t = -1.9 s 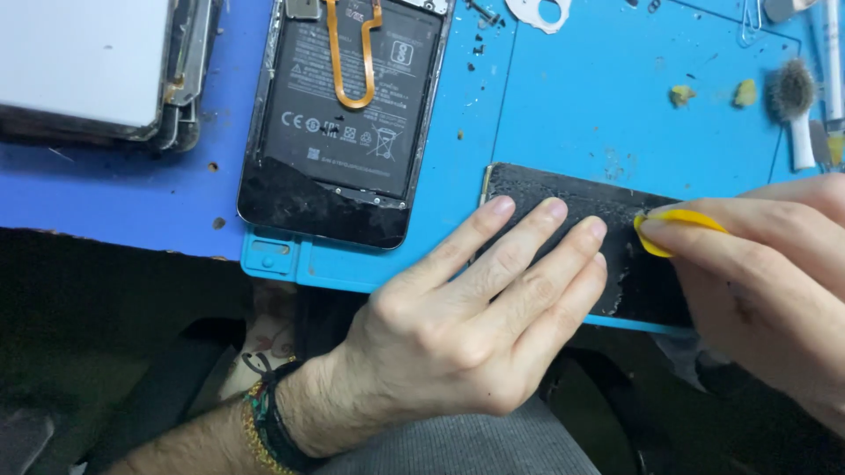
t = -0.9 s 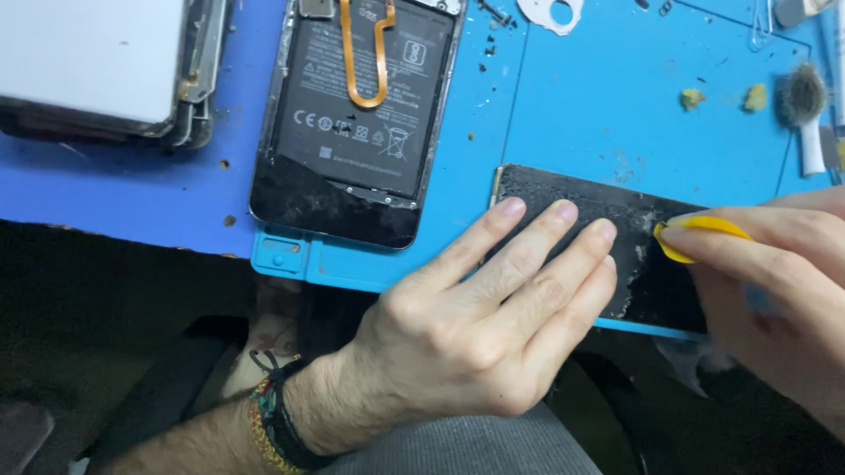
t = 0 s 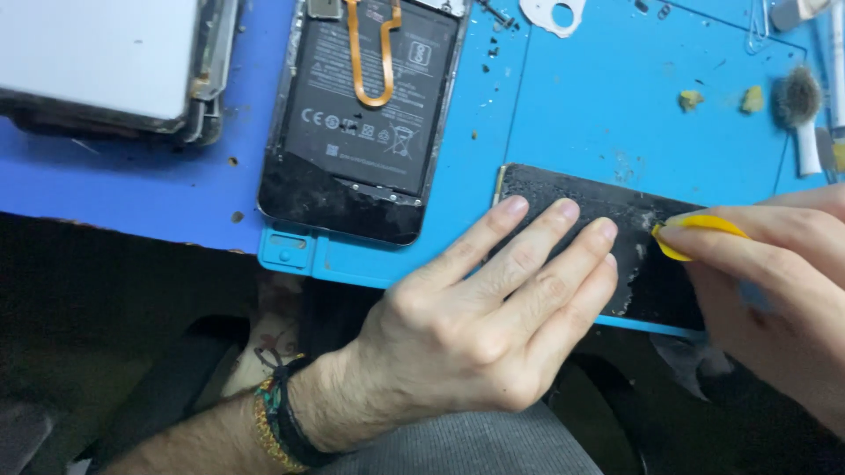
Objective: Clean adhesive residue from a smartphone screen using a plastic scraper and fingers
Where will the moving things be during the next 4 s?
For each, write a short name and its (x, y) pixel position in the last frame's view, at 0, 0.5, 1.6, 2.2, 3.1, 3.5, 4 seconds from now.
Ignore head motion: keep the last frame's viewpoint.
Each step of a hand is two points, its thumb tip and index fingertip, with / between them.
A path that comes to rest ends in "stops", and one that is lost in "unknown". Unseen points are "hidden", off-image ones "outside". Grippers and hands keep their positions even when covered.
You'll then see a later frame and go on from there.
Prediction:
yellow plastic scraper pick: (689, 232) (687, 235) (675, 225) (677, 226) (683, 223) (706, 225) (682, 223)
right hand: (696, 244)/(668, 226) (678, 255)/(664, 226) (670, 234)/(654, 221) (673, 232)/(654, 217) (680, 232)/(658, 217) (705, 235)/(685, 217) (692, 239)/(660, 212)

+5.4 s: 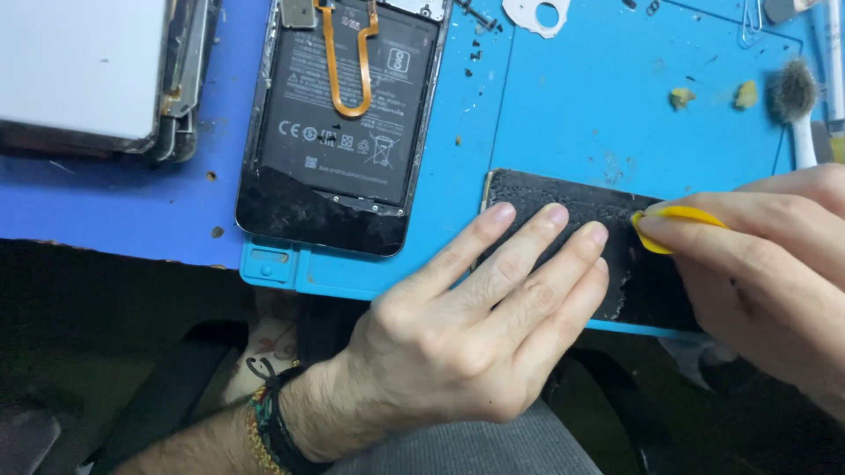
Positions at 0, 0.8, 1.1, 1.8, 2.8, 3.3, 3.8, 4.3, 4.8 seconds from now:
yellow plastic scraper pick: (671, 224) (670, 221) (665, 222) (659, 221) (683, 234) (680, 242) (670, 242) (669, 244) (681, 252)
right hand: (671, 235)/(645, 214) (669, 225)/(644, 209) (663, 227)/(636, 210) (658, 219)/(633, 214) (674, 244)/(653, 225) (684, 251)/(654, 235) (679, 246)/(643, 235) (683, 247)/(643, 237) (682, 256)/(655, 244)

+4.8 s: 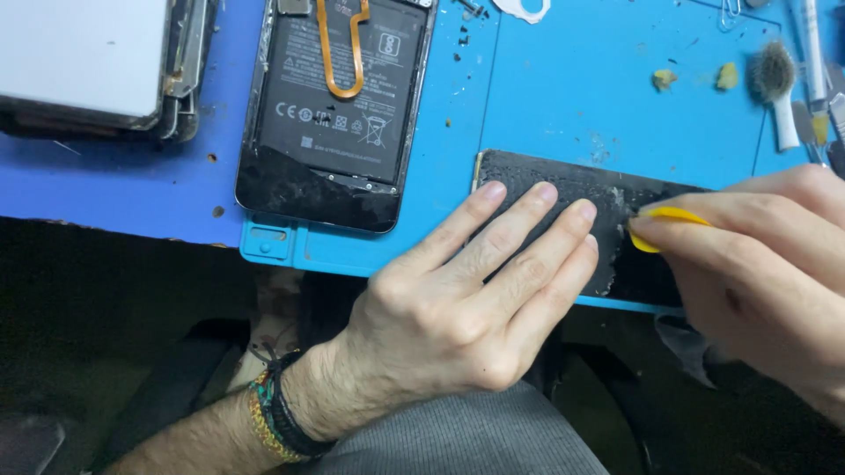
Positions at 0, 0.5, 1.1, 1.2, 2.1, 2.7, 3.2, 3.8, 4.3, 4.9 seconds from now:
yellow plastic scraper pick: (663, 226) (701, 278) (653, 303) (656, 300) (634, 308) (641, 307) (634, 298) (634, 301) (651, 301) (638, 300)
left hand: (577, 264)/(593, 245) (578, 262)/(593, 249) (568, 283)/(592, 253) (564, 280)/(592, 255) (562, 270)/(581, 254) (560, 269)/(575, 256) (558, 270)/(578, 255) (562, 270)/(577, 257) (563, 270)/(577, 255) (555, 270)/(575, 255)
right hand: (663, 229)/(638, 220) (687, 287)/(677, 264) (645, 316)/(637, 296) (655, 317)/(639, 290) (641, 310)/(622, 299) (665, 299)/(627, 297) (651, 283)/(623, 287) (655, 287)/(625, 294) (677, 294)/(636, 289) (658, 294)/(624, 292)

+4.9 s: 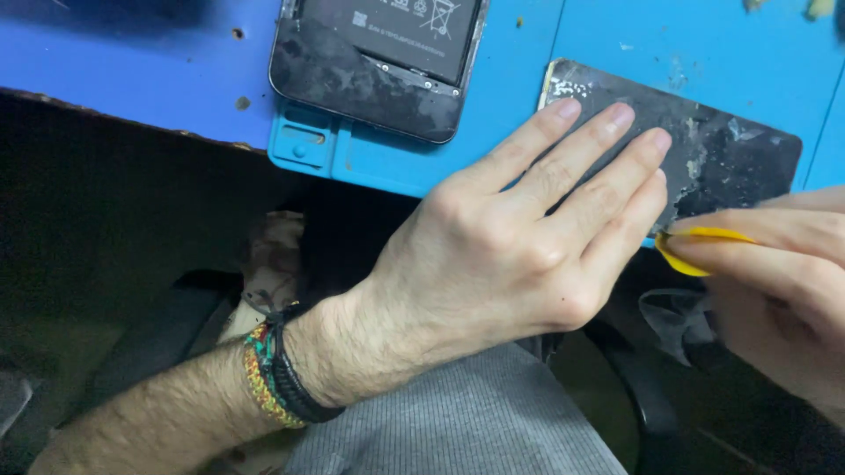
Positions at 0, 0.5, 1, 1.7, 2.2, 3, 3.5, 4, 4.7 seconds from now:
yellow plastic scraper pick: (696, 247) (706, 250) (686, 249) (714, 249) (696, 248) (684, 244) (691, 252) (703, 257) (773, 254)
left hand: (636, 194)/(653, 181) (639, 194)/(654, 182) (641, 188)/(655, 179) (647, 191)/(657, 179) (645, 196)/(655, 183) (651, 193)/(665, 180) (657, 195)/(666, 178) (655, 192)/(664, 176) (668, 183)/(674, 181)
right hand: (717, 241)/(683, 237) (714, 249)/(695, 241) (710, 239)/(677, 238) (718, 257)/(696, 240) (720, 242)/(687, 237) (697, 247)/(670, 234) (706, 243)/(681, 238) (719, 264)/(691, 234) (792, 262)/(754, 243)

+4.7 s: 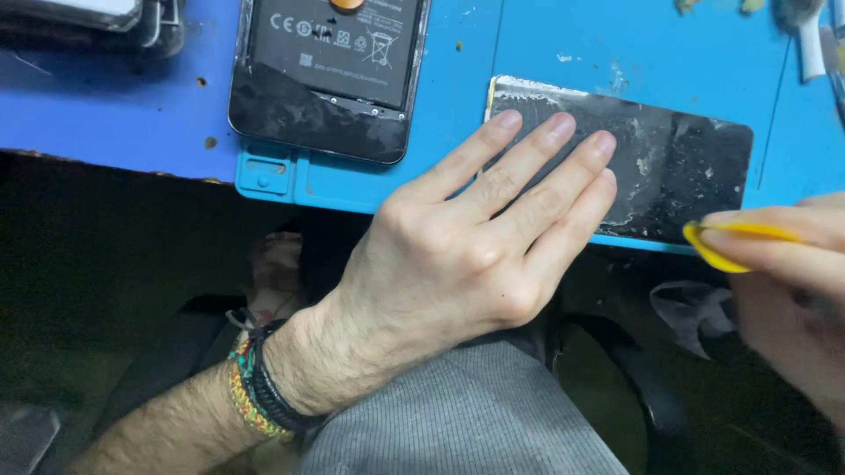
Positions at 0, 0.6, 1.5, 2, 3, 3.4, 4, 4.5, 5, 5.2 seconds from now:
yellow plastic scraper pick: (729, 243) (666, 239) (642, 233) (645, 228) (646, 223) (662, 231) (649, 221) (651, 219) (634, 222) (664, 237)
right hand: (749, 249)/(708, 233) (684, 234)/(649, 226) (654, 224)/(637, 218) (658, 210)/(635, 216) (655, 212)/(638, 217) (677, 221)/(651, 218) (661, 205)/(641, 211) (656, 213)/(640, 206) (648, 214)/(621, 215) (669, 240)/(651, 222)

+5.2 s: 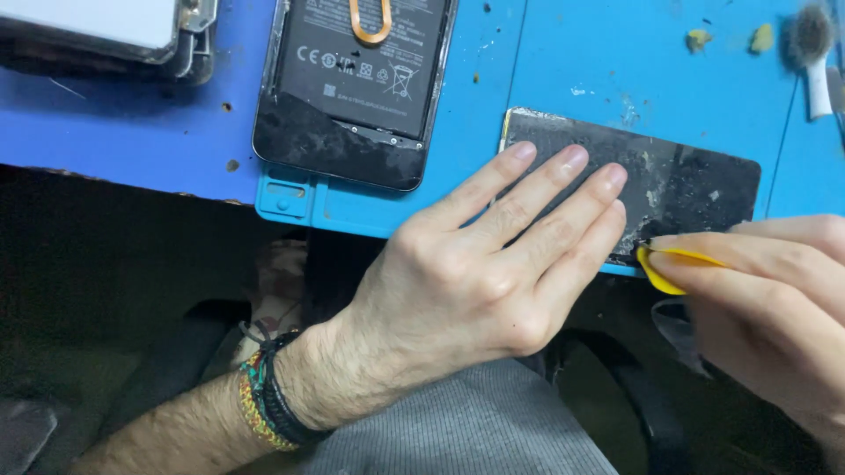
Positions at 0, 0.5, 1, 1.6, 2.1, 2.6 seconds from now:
yellow plastic scraper pick: (673, 268) (664, 270) (665, 272) (639, 269) (651, 270) (654, 274)
right hand: (679, 270)/(661, 253) (673, 278)/(652, 257) (681, 278)/(660, 257) (653, 269)/(628, 251) (662, 290)/(641, 252) (666, 308)/(644, 260)

